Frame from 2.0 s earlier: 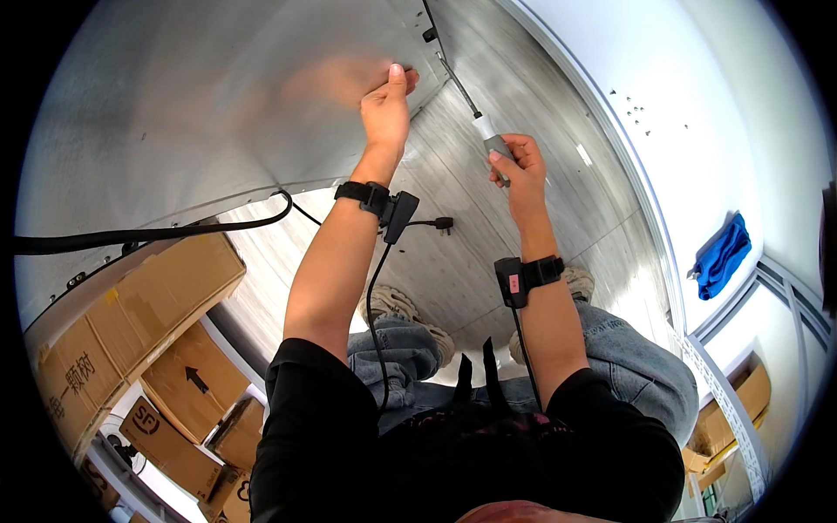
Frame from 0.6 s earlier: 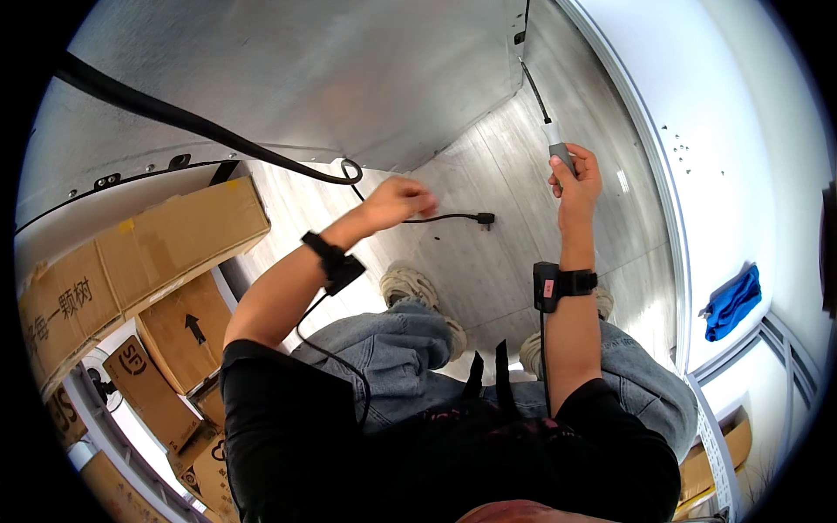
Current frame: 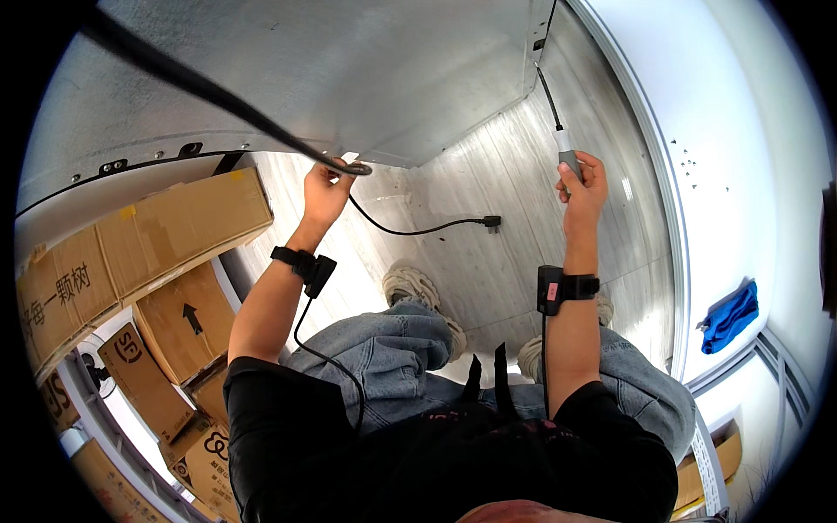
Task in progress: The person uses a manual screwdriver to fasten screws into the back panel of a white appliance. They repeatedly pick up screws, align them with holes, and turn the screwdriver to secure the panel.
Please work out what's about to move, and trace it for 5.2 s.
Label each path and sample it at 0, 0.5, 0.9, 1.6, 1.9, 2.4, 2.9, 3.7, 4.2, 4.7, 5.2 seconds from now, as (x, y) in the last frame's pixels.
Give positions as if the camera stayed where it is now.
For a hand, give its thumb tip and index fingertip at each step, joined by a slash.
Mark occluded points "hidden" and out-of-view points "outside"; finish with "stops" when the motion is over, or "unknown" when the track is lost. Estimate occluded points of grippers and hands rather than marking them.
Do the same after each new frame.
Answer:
left hand: (358, 167)/(349, 173) (482, 220)/(486, 190) (514, 83)/(510, 77) (521, 63)/(511, 70) (518, 63)/(514, 73) stops
right hand: (562, 164)/(574, 155) (557, 166)/(569, 155) (557, 163)/(571, 153) (555, 166)/(573, 153) (555, 169)/(576, 157) (561, 171)/(581, 161) (572, 173)/(581, 166) (587, 169)/(590, 173) (577, 165)/(576, 175) (574, 157)/(561, 168) (572, 149)/(555, 166)

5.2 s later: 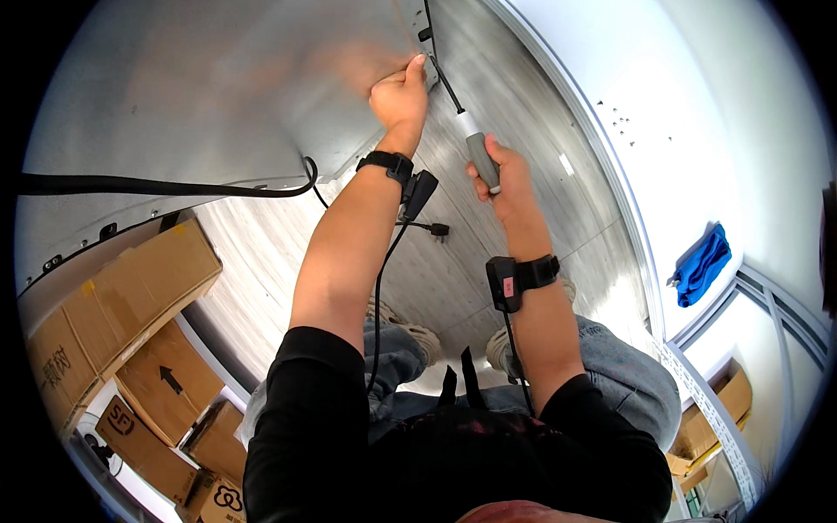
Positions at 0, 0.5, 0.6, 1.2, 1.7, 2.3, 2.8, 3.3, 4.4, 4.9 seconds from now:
grey-handled screwdriver: (467, 123) (471, 121) (473, 121) (471, 120) (475, 118) (473, 117) (477, 116) (471, 119) (633, 156) (609, 146)
left hand: (422, 58)/(421, 77) (423, 60)/(423, 78) (423, 59)/(423, 77) (447, 83)/(459, 89) (465, 98)/(470, 94) (471, 107)/(474, 102) (466, 106)/(474, 98) (463, 108)/(463, 102) (589, 104)/(585, 95) (571, 103)/(572, 102)
right hand: (489, 135)/(476, 156) (483, 133)/(479, 148) (484, 132)/(487, 143) (489, 129)/(470, 147) (487, 143)/(503, 138) (497, 140)/(486, 149) (503, 134)/(489, 146) (490, 137)/(485, 150) (632, 180)/(634, 174) (615, 179)/(619, 162)

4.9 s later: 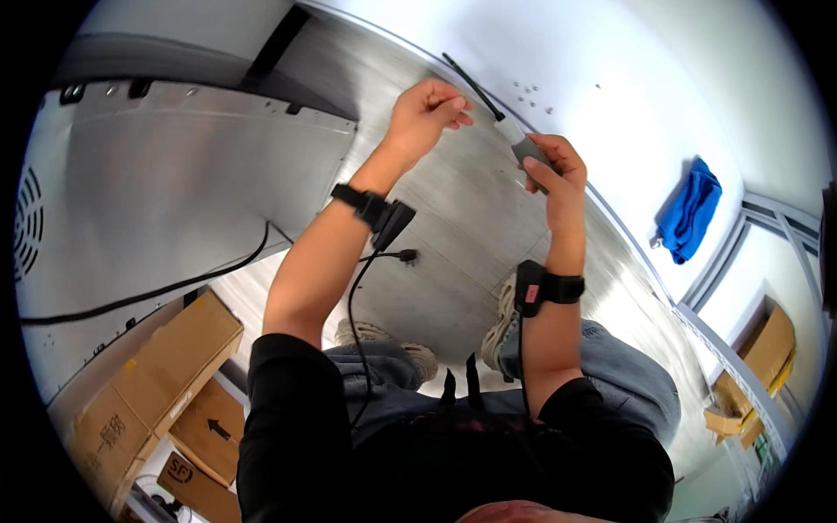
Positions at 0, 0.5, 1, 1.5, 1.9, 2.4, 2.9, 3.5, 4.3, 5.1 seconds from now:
grey-handled screwdriver: (509, 128) (391, 207) (319, 250) (275, 298) (287, 287) (309, 283) (289, 293) (283, 295) stops
small metal screw: hidden (266, 229) (222, 291) (234, 315) (250, 289) (246, 261) (228, 257) stops
left hand: (456, 101)/(458, 99) (262, 235)/(261, 226) (222, 295)/(220, 287) (231, 318)/(230, 312) (248, 293)/(248, 286) (245, 264)/(251, 256) (228, 257)/(244, 239) (225, 255)/(244, 239) (242, 271)/(254, 266) (239, 262)/(252, 266)
right hand: (526, 160)/(528, 140) (433, 217)/(414, 188) (363, 255)/(338, 225) (300, 295)/(286, 281) (311, 291)/(301, 277) (338, 297)/(331, 278) (311, 315)/(306, 296) (300, 322)/(296, 301) (284, 311)/(297, 314) (290, 320)/(300, 301)

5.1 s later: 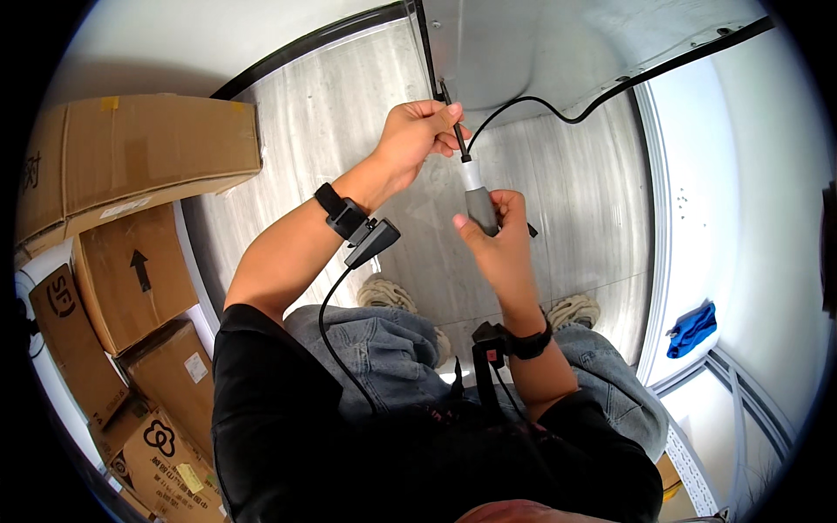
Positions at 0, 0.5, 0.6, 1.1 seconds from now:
right hand: (470, 206)/(484, 196) (487, 195)/(469, 198) (482, 196)/(469, 199) (470, 199)/(478, 197)

